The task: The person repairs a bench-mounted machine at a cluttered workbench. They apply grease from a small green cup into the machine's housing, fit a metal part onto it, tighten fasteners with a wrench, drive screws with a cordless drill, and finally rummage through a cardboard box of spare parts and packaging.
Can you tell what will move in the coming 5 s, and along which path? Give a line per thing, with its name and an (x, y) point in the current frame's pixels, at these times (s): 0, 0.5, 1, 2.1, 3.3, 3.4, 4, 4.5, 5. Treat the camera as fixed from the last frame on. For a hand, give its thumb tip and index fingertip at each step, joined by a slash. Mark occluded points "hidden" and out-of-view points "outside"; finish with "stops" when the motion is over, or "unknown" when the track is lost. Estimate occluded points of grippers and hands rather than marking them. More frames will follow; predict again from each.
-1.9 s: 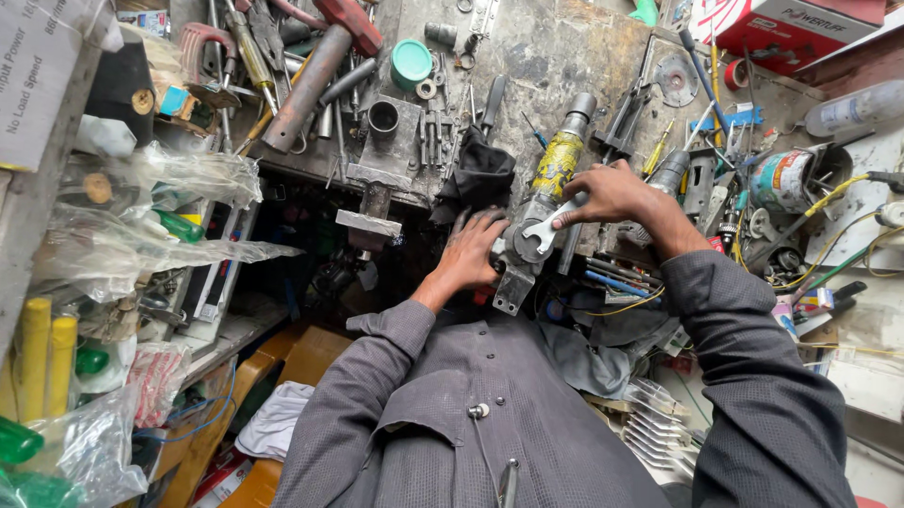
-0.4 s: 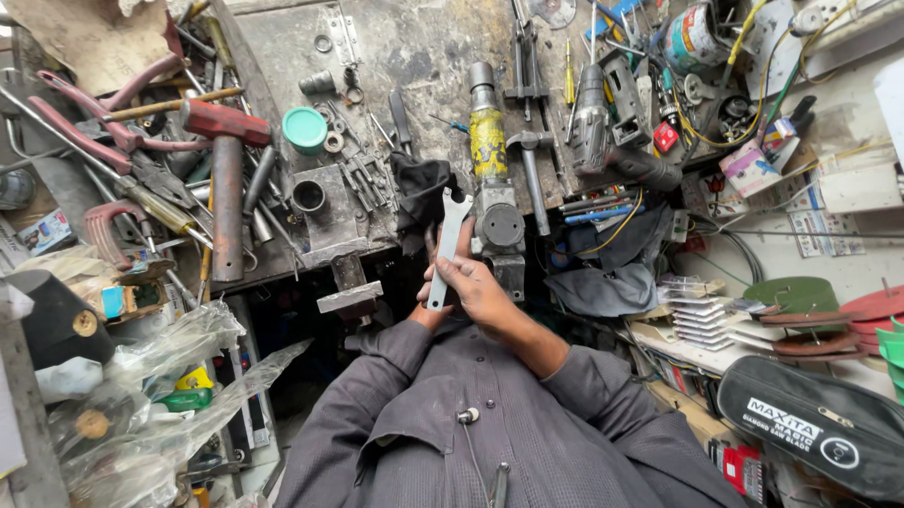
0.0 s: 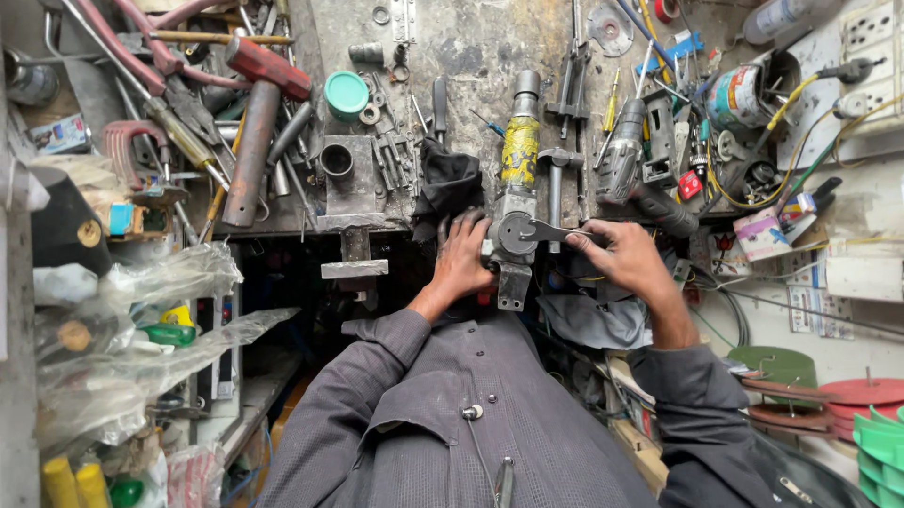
flat silver pin wrench: (554, 234) (522, 193) (504, 188) (470, 245) (542, 244) (534, 259) (481, 257) (559, 235) (543, 219)
red, grey and yellow rotary hammer: (517, 200) (501, 192) (489, 184) (517, 198) (509, 194) (509, 196) (520, 201) (513, 196) (509, 196)
left hand: (508, 267)/(493, 211) (491, 253)/(476, 202) (484, 253)/(468, 202) (497, 241)/(498, 207) (507, 260)/(484, 206) (510, 264)/(486, 209) (501, 240)/(499, 206) (511, 260)/(488, 206) (499, 259)/(483, 211)
right hand: (570, 241)/(581, 233) (526, 197)/(535, 165) (504, 195)/(503, 163) (469, 237)/(443, 234) (543, 242)/(553, 267) (539, 258)/(541, 286) (495, 243)/(471, 245) (556, 236)/(562, 237) (534, 226)/(547, 213)

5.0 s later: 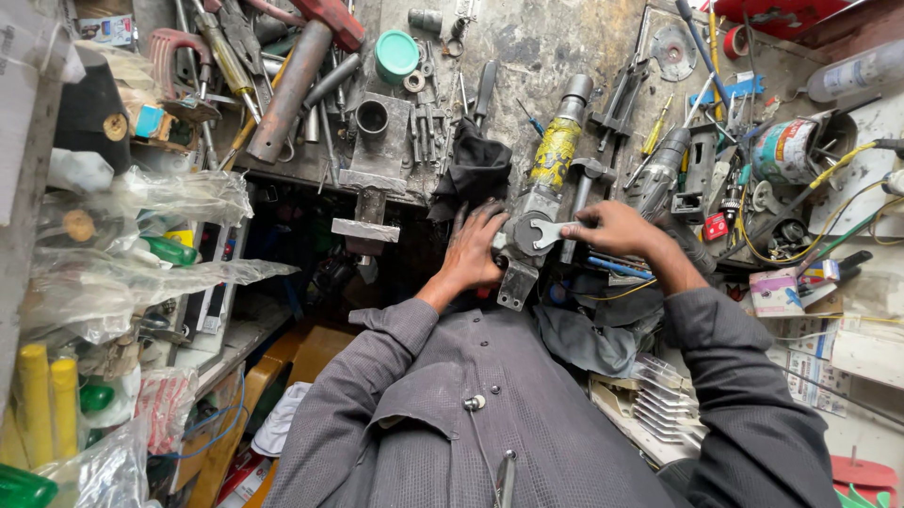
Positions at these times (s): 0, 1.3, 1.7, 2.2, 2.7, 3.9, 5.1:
flat silver pin wrench: (568, 230) (560, 273) (541, 280) (547, 277) (580, 243) (519, 197) (532, 210)
left hand: (516, 259)/(511, 208) (535, 272)/(507, 223) (528, 267)/(505, 223) (542, 263)/(507, 213) (548, 284)/(492, 214) (523, 275)/(478, 209) (524, 296)/(480, 228)
right hand: (558, 234)/(572, 225) (566, 277)/(563, 298) (544, 294)/(536, 313) (554, 289)/(539, 303) (588, 251)/(589, 248) (531, 211)/(515, 172) (556, 218)/(520, 186)

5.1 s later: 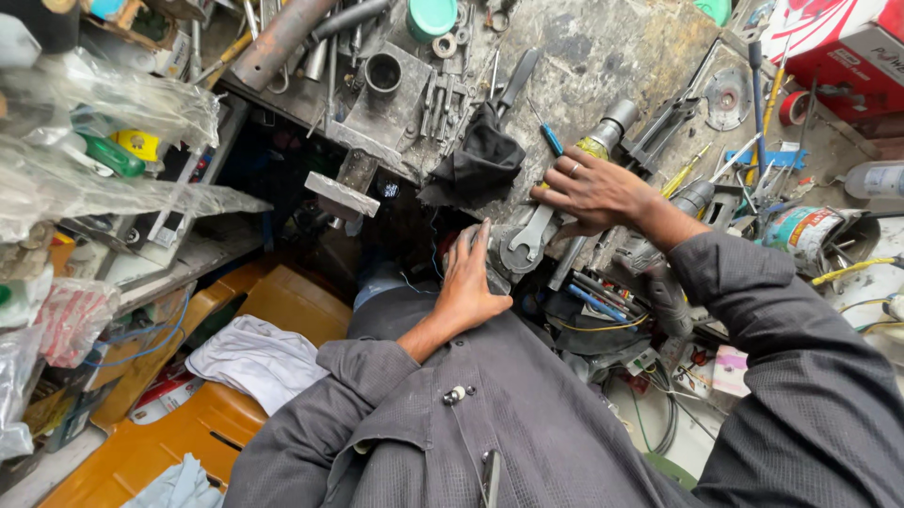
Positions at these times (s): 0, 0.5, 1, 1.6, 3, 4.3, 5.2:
flat silver pin wrench: (541, 216) (547, 226) (555, 204) (593, 111) stops
red, grey and yellow rotary hammer: (537, 214) (538, 224) (552, 207) (575, 224) stops
black cloth rag: (476, 162) (476, 162) (476, 162) (515, 144) (548, 211) (561, 286) (560, 278)
left hand: (505, 298)/(482, 217) (509, 301)/(487, 221) (520, 284)/(491, 200) (507, 173)/(530, 119) (529, 181)/(526, 162) (449, 206)/(459, 203) (440, 214)/(446, 208)
right hand: (562, 230)/(536, 186) (570, 241)/(549, 192) (566, 230)/(560, 180) (580, 98)/(600, 89) (560, 261)/(587, 241) (552, 279)/(569, 270) (543, 306)/(534, 272)

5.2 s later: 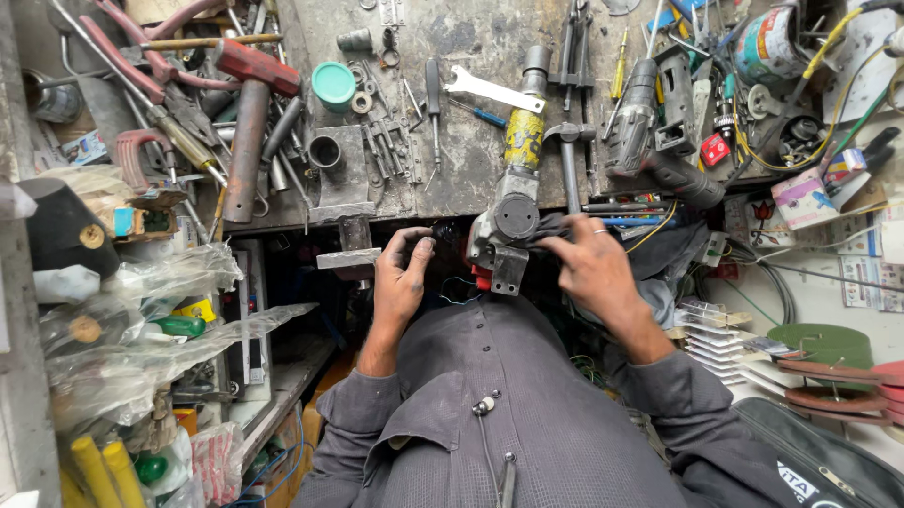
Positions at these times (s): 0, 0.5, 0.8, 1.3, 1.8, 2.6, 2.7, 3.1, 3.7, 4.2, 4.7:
red, grey and yellow rotary hammer: (518, 185) (518, 185) (518, 185) (518, 185) (518, 185) (515, 183) (515, 183) (523, 182) (541, 154) (534, 147) (532, 145)
black cloth rag: (554, 230) (560, 209) (557, 220) (502, 231) (543, 201) (415, 113) (415, 125) stops
left hand: (428, 241)/(432, 233) (463, 243)/(460, 229) (549, 274)/(523, 200) (490, 201)/(494, 198) (538, 190)/(541, 168) (467, 156)/(434, 105) (476, 186)/(458, 148) (507, 293)/(470, 213) (504, 243)/(502, 166) (492, 214)/(503, 145) (506, 219)/(499, 134)
right hand: (565, 262)/(538, 239) (574, 220)/(558, 197) (596, 205)/(558, 192) (555, 245)/(492, 218) (510, 228)/(496, 213) (510, 246)/(488, 252) (511, 246)/(490, 251) (552, 245)/(533, 254) (580, 209)/(575, 219) (565, 185)/(543, 201) (556, 208)/(566, 187)

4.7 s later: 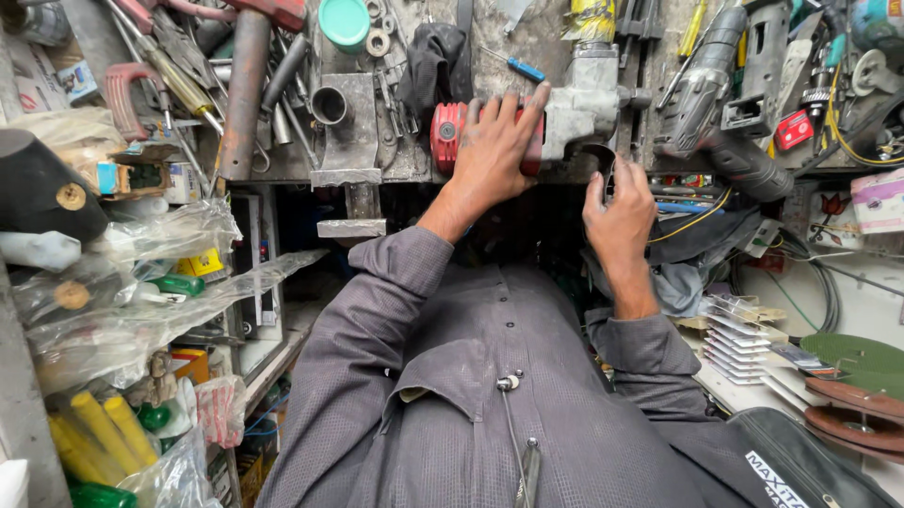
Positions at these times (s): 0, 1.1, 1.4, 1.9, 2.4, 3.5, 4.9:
dark metal bracket plate: (760, 71) (760, 71) (760, 71) (760, 71) (799, 28) (528, 172) (518, 143)
grey cordless drill: (695, 99) (695, 99) (695, 99) (695, 99) (695, 99) (695, 99) (776, 294)
left hand: (537, 181)/(542, 82) (527, 173)/(535, 75) (525, 168)/(533, 70) (519, 189)/(510, 115) (529, 214)/(519, 170) (502, 178)/(537, 157) (521, 186)/(515, 148)
right hand: (597, 174)/(612, 151) (578, 173)/(608, 147) (573, 170)/(610, 143) (762, 109)/(785, 98) (785, 72)/(816, 55) (714, 137)/(779, 91) (718, 305)/(720, 251)

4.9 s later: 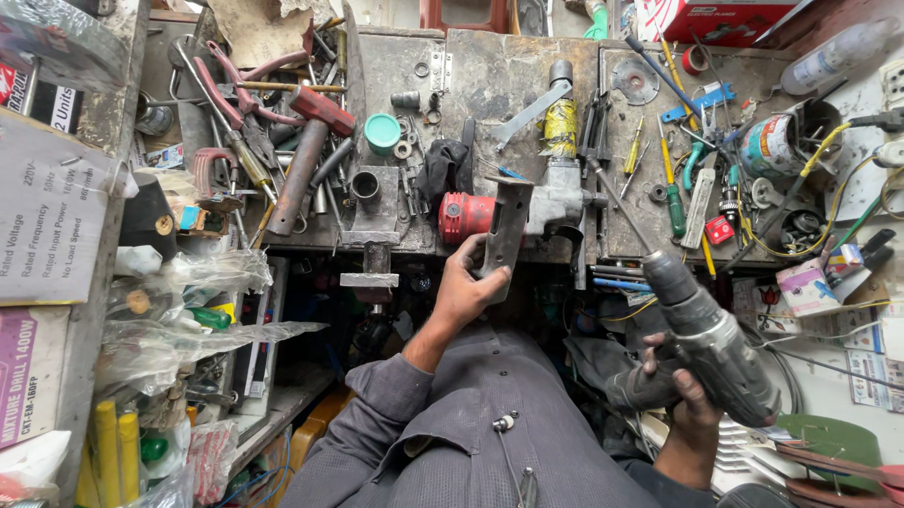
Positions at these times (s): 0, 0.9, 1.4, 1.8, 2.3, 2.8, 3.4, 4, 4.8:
dark metal bracket plate: (506, 234) (502, 219) (504, 213) (502, 213) (493, 218) (494, 220) (474, 230) (501, 277) (516, 268)
grey cordless drill: (718, 353) (667, 384) (663, 347) (661, 359) (654, 372) (660, 368) (689, 385) (641, 196) (642, 191)
left hand: (508, 270)/(503, 241) (505, 253)/(501, 224) (501, 247)/(490, 209) (500, 247)/(489, 209) (490, 253)/(485, 218) (494, 255)/(488, 225) (468, 241)/(483, 235) (494, 287)/(508, 276) (506, 280)/(512, 270)
right hand: (680, 375)/(676, 331) (643, 412)/(644, 388) (667, 373)/(639, 352) (646, 394)/(633, 373) (631, 405)/(622, 386) (646, 405)/(637, 384) (660, 418)/(663, 384) (616, 220)/(666, 167) (514, 297)/(520, 278)

